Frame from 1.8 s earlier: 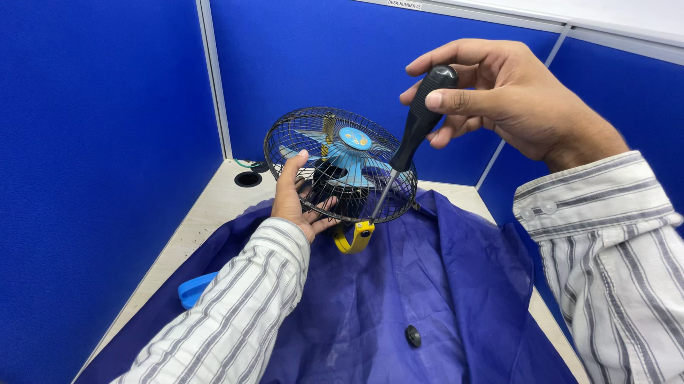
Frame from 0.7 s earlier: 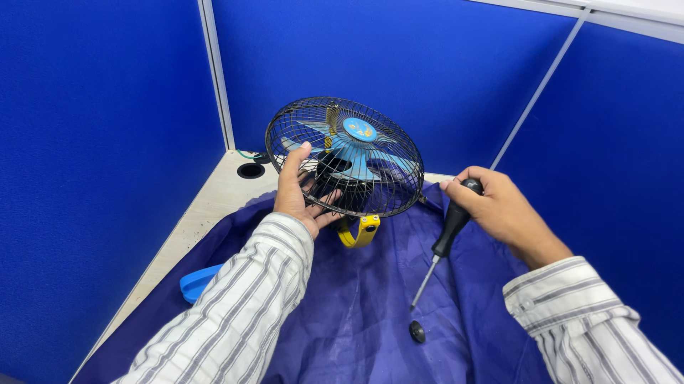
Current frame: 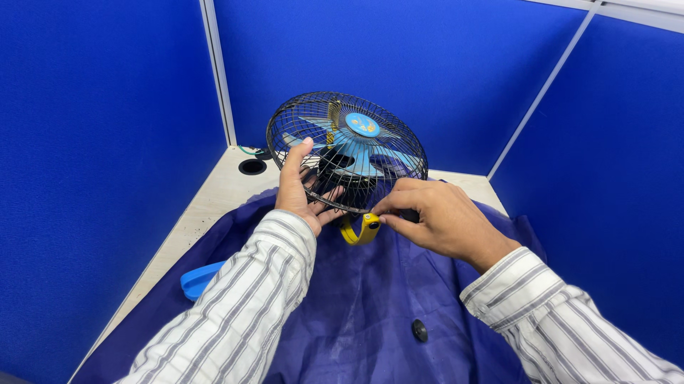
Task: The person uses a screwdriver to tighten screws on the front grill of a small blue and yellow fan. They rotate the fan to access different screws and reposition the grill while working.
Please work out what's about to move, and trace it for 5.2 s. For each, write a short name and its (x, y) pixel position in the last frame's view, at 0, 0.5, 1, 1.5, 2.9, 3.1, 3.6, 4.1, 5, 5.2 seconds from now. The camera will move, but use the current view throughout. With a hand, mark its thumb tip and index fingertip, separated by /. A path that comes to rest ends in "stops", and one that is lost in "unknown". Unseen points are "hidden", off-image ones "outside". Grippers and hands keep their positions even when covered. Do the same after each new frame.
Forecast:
black-handled screwdriver: (409, 215) (402, 215) (405, 219) (401, 210) (437, 123) (428, 121) (421, 124) (422, 118) stops
right hand: (385, 222)/(380, 216) (382, 221)/(382, 212) (385, 225)/(379, 214) (384, 219)/(383, 211) (457, 88)/(453, 51) (434, 90)/(434, 50) (441, 85)/(407, 62) (421, 54)/(419, 56) (441, 67)/(424, 49) (435, 59)/(429, 46)

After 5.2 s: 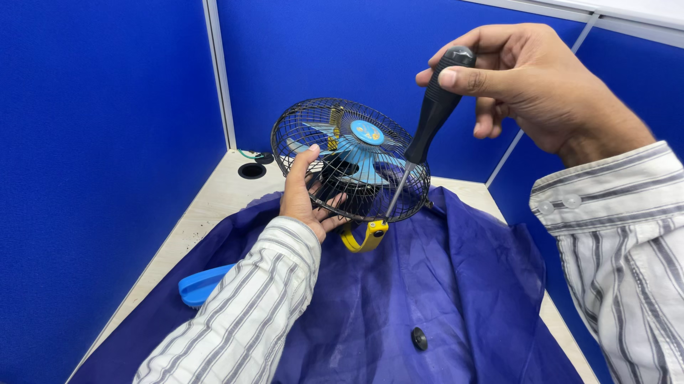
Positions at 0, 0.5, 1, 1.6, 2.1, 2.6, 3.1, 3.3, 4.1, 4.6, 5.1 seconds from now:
right hand: (446, 76)/(439, 63) (458, 92)/(436, 57) (431, 82)/(438, 83) (437, 93)/(434, 66) (439, 87)/(428, 64) (448, 97)/(423, 62) (447, 110)/(413, 73) (430, 108)/(414, 84) (433, 102)/(414, 64) (423, 91)/(404, 58) (423, 96)/(402, 61)

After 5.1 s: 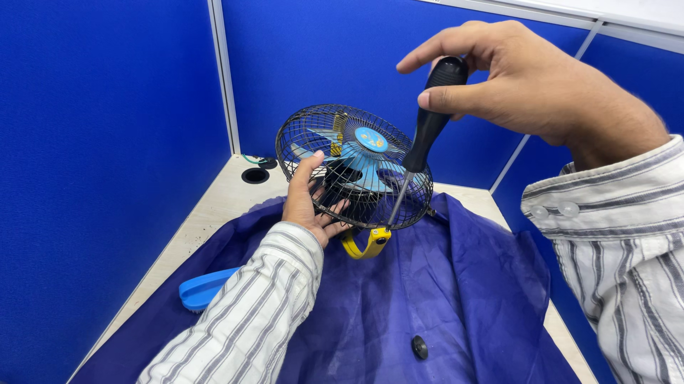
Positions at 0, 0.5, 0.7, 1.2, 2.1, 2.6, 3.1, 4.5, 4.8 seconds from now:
black-handled screwdriver: (423, 139) (417, 142) (420, 140) (419, 141) (423, 136) (423, 141) (433, 139) (441, 130) (440, 131)
right hand: (428, 106)/(407, 72) (422, 108)/(411, 75) (413, 104)/(414, 93) (438, 103)/(427, 93) (412, 96)/(407, 84) (422, 103)/(424, 88) (450, 100)/(424, 85) (446, 77)/(466, 66) (447, 80)/(467, 69)

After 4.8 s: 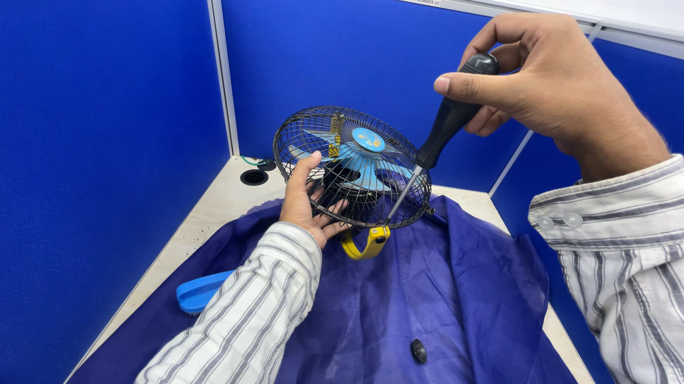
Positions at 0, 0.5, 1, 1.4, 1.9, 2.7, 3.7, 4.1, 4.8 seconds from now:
black-handled screwdriver: (439, 134) (445, 131) (461, 135) (470, 144) (479, 155) (477, 156) (445, 153) (425, 159) (418, 145)
right hand: (445, 85)/(465, 74) (455, 79)/(474, 72) (481, 84)/(495, 76) (493, 95)/(504, 86) (511, 104)/(521, 101) (505, 111)/(518, 104) (474, 114)/(459, 85) (447, 134)/(419, 123) (429, 99)/(392, 92)

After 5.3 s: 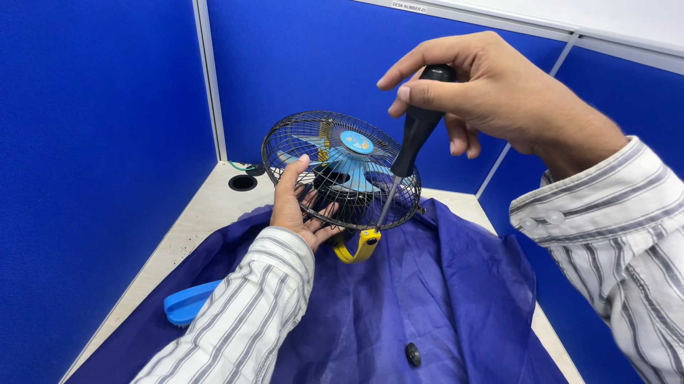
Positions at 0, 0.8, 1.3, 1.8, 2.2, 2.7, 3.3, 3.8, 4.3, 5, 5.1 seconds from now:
black-handled screwdriver: (414, 142) (423, 147) (442, 166) (448, 173) (471, 240) (481, 281) (485, 288) (456, 247) (414, 231) (401, 228) (401, 230)
right hand: (406, 91)/(389, 93) (410, 111)/(427, 111) (443, 118)/(451, 119) (465, 178)/(448, 153) (528, 284)/(528, 269) (515, 325)/(533, 297) (530, 331)/(548, 308) (424, 248)/(421, 234) (386, 241)/(382, 231) (384, 236)/(386, 229) (381, 236)/(386, 229)

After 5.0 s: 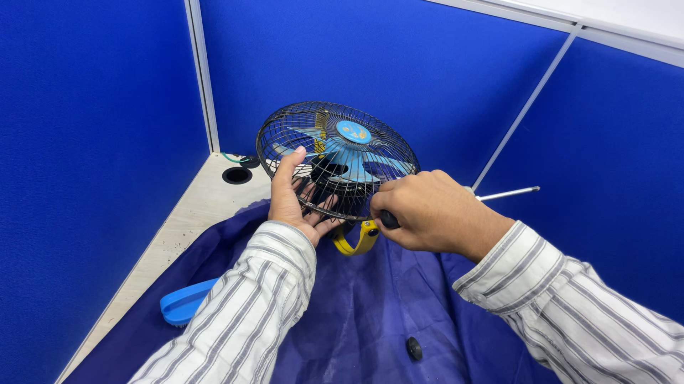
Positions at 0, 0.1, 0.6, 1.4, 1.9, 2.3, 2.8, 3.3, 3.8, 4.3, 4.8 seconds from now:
black-handled screwdriver: (401, 217) (401, 218) (398, 213) (394, 210) (394, 223) (398, 213) (399, 218) (388, 221) (454, 162) (428, 128) (422, 130)
right hand: (383, 225)/(385, 218) (380, 225)/(385, 218) (390, 222)/(384, 218) (385, 223)/(384, 215) (382, 229)/(388, 220) (377, 221)/(382, 217) (379, 225)/(382, 218) (373, 221)/(383, 219) (459, 110)/(430, 95) (457, 73)/(440, 49) (441, 80)/(428, 57)

